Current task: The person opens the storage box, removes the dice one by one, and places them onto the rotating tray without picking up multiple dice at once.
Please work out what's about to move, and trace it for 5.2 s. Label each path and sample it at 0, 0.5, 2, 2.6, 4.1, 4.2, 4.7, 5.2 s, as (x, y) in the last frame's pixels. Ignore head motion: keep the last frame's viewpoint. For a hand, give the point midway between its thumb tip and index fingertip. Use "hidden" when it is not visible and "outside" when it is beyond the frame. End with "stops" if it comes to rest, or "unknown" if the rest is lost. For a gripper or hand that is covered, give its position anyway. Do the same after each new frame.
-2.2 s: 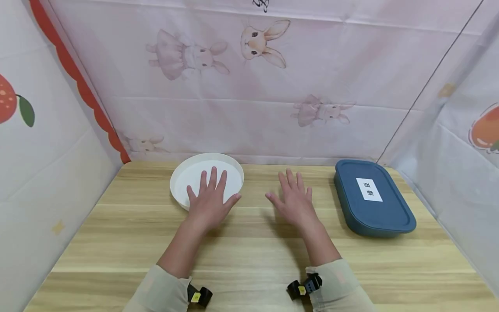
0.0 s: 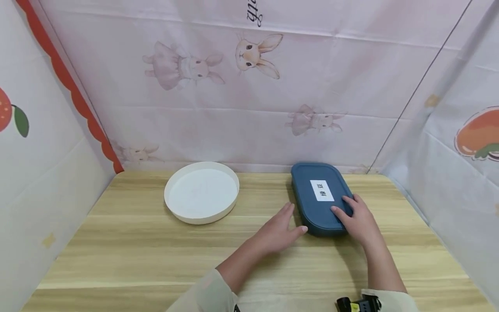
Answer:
blue storage box: (322, 206) (303, 203) (305, 199) (305, 198) (307, 191) stops
blue box lid with white label: (324, 194) (305, 190) (307, 188) (308, 188) (363, 187) (363, 190) (362, 196) (360, 201)
left hand: (296, 214) (283, 206) (277, 206) (281, 205) (295, 216) stops
right hand: (333, 201) (315, 197) (286, 216) (287, 213) (395, 198) (394, 203) (399, 215) (406, 216)

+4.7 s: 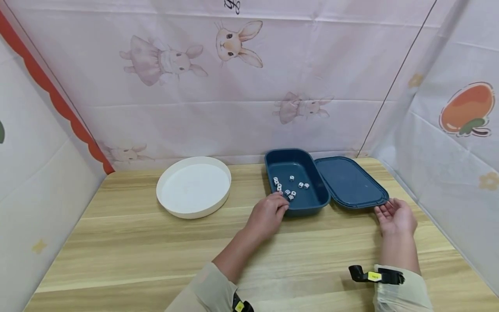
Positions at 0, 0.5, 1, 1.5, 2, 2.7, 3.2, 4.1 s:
left hand: (285, 206) (284, 206) (266, 196) (212, 198) (175, 210) (171, 210) (170, 209) (169, 203)
right hand: (388, 198) (394, 198) (362, 180) (326, 177) (319, 177) (291, 193) (289, 194) (286, 197)

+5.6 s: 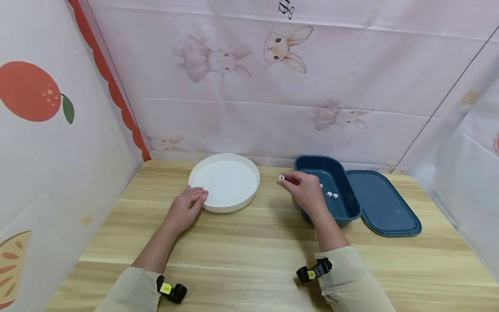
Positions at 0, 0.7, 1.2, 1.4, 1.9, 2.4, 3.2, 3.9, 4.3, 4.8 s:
small white die: (281, 178) (237, 184) (233, 192) stops
right hand: (275, 178) (231, 185) (228, 192) (228, 193) (233, 189) (280, 169) (308, 189) (302, 196) stops

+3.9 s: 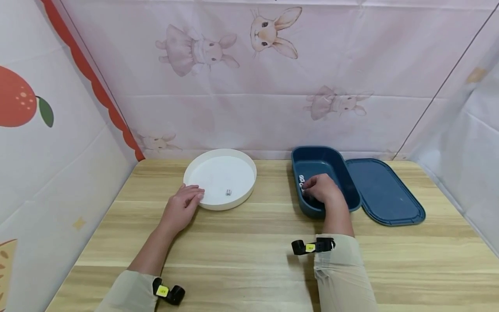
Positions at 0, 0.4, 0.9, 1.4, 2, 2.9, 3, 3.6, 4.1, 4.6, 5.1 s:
small white die: hidden hidden hidden (303, 191) (302, 172) (277, 161) (272, 162) (239, 185) (236, 190) (235, 198) (235, 198)
right hand: (300, 190) (299, 189) (298, 190) (298, 190) (298, 171) (273, 160) (267, 162) (235, 184) (231, 189) stops

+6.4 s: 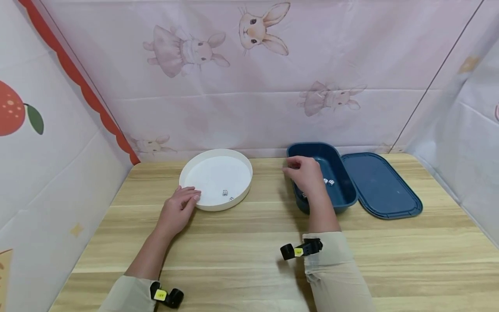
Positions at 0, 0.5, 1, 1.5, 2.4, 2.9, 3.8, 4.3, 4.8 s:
small white die: hidden hidden hidden hidden (295, 178) (297, 174) (291, 153) (273, 156) (240, 173)
right hand: (281, 165) (288, 166) (293, 176) (292, 180) (292, 181) (293, 175) (286, 152) (267, 155) (235, 172)

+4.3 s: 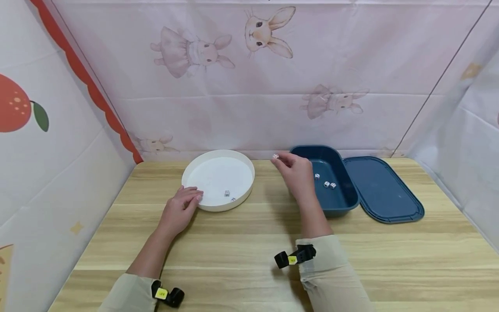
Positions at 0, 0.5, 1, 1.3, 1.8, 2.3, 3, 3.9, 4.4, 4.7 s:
small white die: (275, 157) (242, 174) (231, 189) (231, 193) stops
right hand: (270, 156) (238, 172) (226, 190) (226, 193) (226, 193) (227, 193) (259, 168) (290, 171) (294, 176) (294, 181)

